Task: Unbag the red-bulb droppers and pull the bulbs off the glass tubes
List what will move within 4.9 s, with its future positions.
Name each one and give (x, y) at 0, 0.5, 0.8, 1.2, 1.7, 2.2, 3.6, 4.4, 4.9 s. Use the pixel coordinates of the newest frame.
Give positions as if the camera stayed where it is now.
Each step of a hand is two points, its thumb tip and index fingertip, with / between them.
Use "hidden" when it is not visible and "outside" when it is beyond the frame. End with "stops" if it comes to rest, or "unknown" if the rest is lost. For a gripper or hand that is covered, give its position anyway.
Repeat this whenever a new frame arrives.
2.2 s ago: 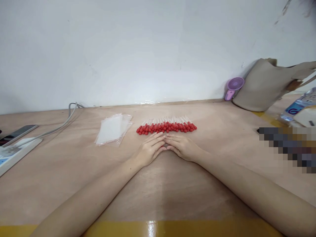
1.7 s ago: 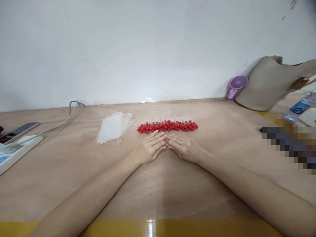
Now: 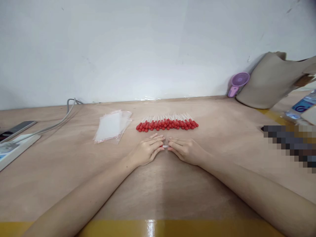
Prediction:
red rubber dropper bulb: (161, 147) (151, 142) (138, 132) (130, 135) stops
clear glass dropper tube: (167, 146) (173, 140) (173, 135) (174, 135) (173, 139) stops
left hand: (163, 149)/(165, 146) (154, 145)/(154, 142) (139, 134)/(140, 134) (132, 133)/(131, 129) (139, 132)/(131, 127) (161, 128)/(155, 125) (156, 145)/(157, 143) (167, 147)/(170, 141) (167, 147)/(170, 141)
right hand: (170, 149)/(169, 148) (177, 143)/(173, 140) (178, 137)/(172, 134) (177, 139)/(175, 141) (170, 147)/(171, 141) (173, 149)/(174, 139) (171, 149)/(167, 139) (171, 149)/(166, 142) (172, 147)/(166, 141)

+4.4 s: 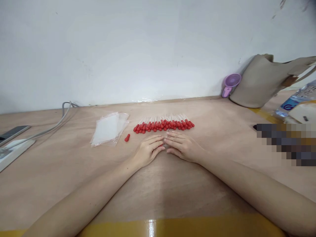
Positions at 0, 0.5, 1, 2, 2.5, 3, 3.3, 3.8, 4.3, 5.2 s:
red rubber dropper bulb: (160, 145) (162, 146) (161, 146) (160, 148) (154, 150) (122, 131) (123, 133) (126, 136) stops
clear glass dropper tube: (166, 145) (166, 145) (166, 145) (166, 149) (166, 149) (173, 133) (173, 137) hidden hidden hidden
left hand: (164, 148)/(167, 142) (164, 148)/(167, 141) (162, 147)/(165, 145) (160, 150)/(163, 150) (155, 150)/(156, 149) (126, 131)/(124, 127) (129, 132)/(126, 131) (150, 136)/(150, 132) (163, 124)/(164, 120) (157, 123)/(158, 119)
right hand: (168, 150)/(163, 142) (169, 148)/(163, 142) (169, 148)/(164, 144) (172, 151)/(167, 146) (176, 149)/(167, 146) (179, 137)/(174, 135) (177, 138)/(173, 139) (167, 144)/(168, 140) (166, 146)/(167, 140) (167, 145)/(168, 137)

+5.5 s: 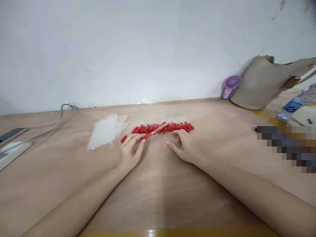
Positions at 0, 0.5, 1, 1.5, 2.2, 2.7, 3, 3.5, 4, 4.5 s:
red rubber dropper bulb: (147, 136) (160, 144) (163, 144) (163, 146) (163, 148) (162, 149) (160, 150) (146, 129) (119, 132) hidden
clear glass dropper tube: (159, 129) (168, 144) (169, 144) (169, 147) (168, 148) (169, 149) (168, 150) (175, 134) (174, 139) hidden
left hand: (144, 140)/(146, 135) (152, 147)/(158, 143) (164, 146)/(167, 142) (165, 148)/(169, 143) (164, 150)/(167, 148) (162, 151)/(165, 150) (162, 152)/(164, 151) (144, 131)/(145, 129) (126, 132)/(122, 133) (129, 125)/(126, 125)
right hand: (169, 143)/(172, 134) (170, 148)/(168, 141) (171, 146)/(169, 143) (171, 149)/(165, 143) (172, 150)/(167, 146) (173, 151)/(168, 148) (174, 152)/(168, 148) (181, 139)/(176, 135) (179, 141)/(175, 141) (168, 150)/(171, 144)

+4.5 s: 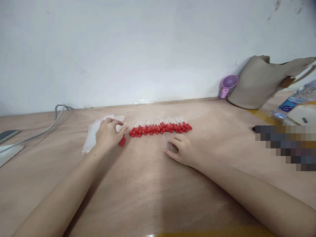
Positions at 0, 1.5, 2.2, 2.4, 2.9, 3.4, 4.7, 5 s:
red rubber dropper bulb: hidden (146, 137) (155, 145) (160, 147) (163, 150) (160, 153) (112, 130) (117, 131)
clear glass dropper tube: hidden (158, 130) (167, 145) (167, 146) (167, 150) (167, 153) (172, 139) (172, 140)
left hand: (126, 126)/(123, 126) (145, 140)/(143, 139) (157, 151)/(158, 141) (162, 151)/(165, 143) (163, 152)/(167, 146) (162, 155)/(164, 153) (120, 129)/(116, 131) (124, 130)/(121, 132)
right hand: (166, 151)/(169, 145) (171, 145)/(171, 127) (173, 145)/(168, 142) (172, 147)/(167, 143) (169, 151)/(163, 145) (172, 154)/(168, 152) (176, 142)/(173, 141) (170, 149)/(171, 144)

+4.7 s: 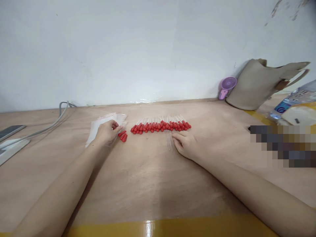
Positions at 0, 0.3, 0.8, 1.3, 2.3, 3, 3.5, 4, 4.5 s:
red rubber dropper bulb: (115, 127) (120, 128) (120, 129) (121, 132) stops
red rubber dropper bulb: hidden hidden hidden hidden (157, 118) (156, 143) (158, 146) (159, 150) (158, 151)
clear glass dropper tube: hidden hidden hidden hidden (162, 108) (167, 144) (166, 145) (164, 150) (165, 151)
left hand: (122, 126)/(118, 128) (126, 127)/(123, 129) (127, 123)/(124, 126) (167, 126)/(166, 121) (157, 122)/(160, 120) (157, 147)/(159, 140) (162, 148)/(165, 144) (161, 152)/(163, 150) (159, 153)/(162, 150)
right hand: (176, 139)/(172, 139) (169, 146)/(171, 141) (168, 148)/(169, 140) (167, 154)/(166, 135) (175, 133)/(175, 128) (169, 146)/(167, 143) (166, 150)/(163, 143) (168, 151)/(166, 149) (172, 152)/(168, 149)

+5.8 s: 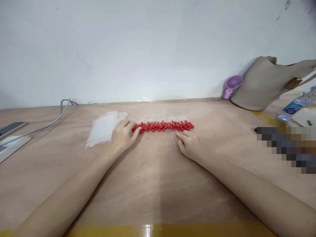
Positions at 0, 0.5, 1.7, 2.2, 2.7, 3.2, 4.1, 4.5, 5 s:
red rubber dropper bulb: hidden hidden (155, 143) (160, 147) (163, 148) (161, 151) (158, 152) (134, 125) (118, 127)
clear glass dropper tube: hidden hidden (170, 140) (169, 147) (168, 149) (167, 151) (166, 153) (177, 134) (179, 137)
left hand: (139, 127)/(137, 126) (157, 126)/(155, 123) (149, 145)/(153, 144) (153, 149)/(160, 148) (164, 150)/(166, 147) (163, 153)/(164, 150) (157, 154)/(159, 153) (135, 127)/(136, 125) (126, 129)/(121, 129)
right hand: (181, 138)/(176, 136) (179, 138)/(175, 136) (175, 145)/(180, 123) (172, 149)/(166, 143) (169, 152)/(164, 142) (171, 154)/(164, 149) (176, 154)/(169, 150) (183, 137)/(179, 133) (183, 137)/(179, 136)

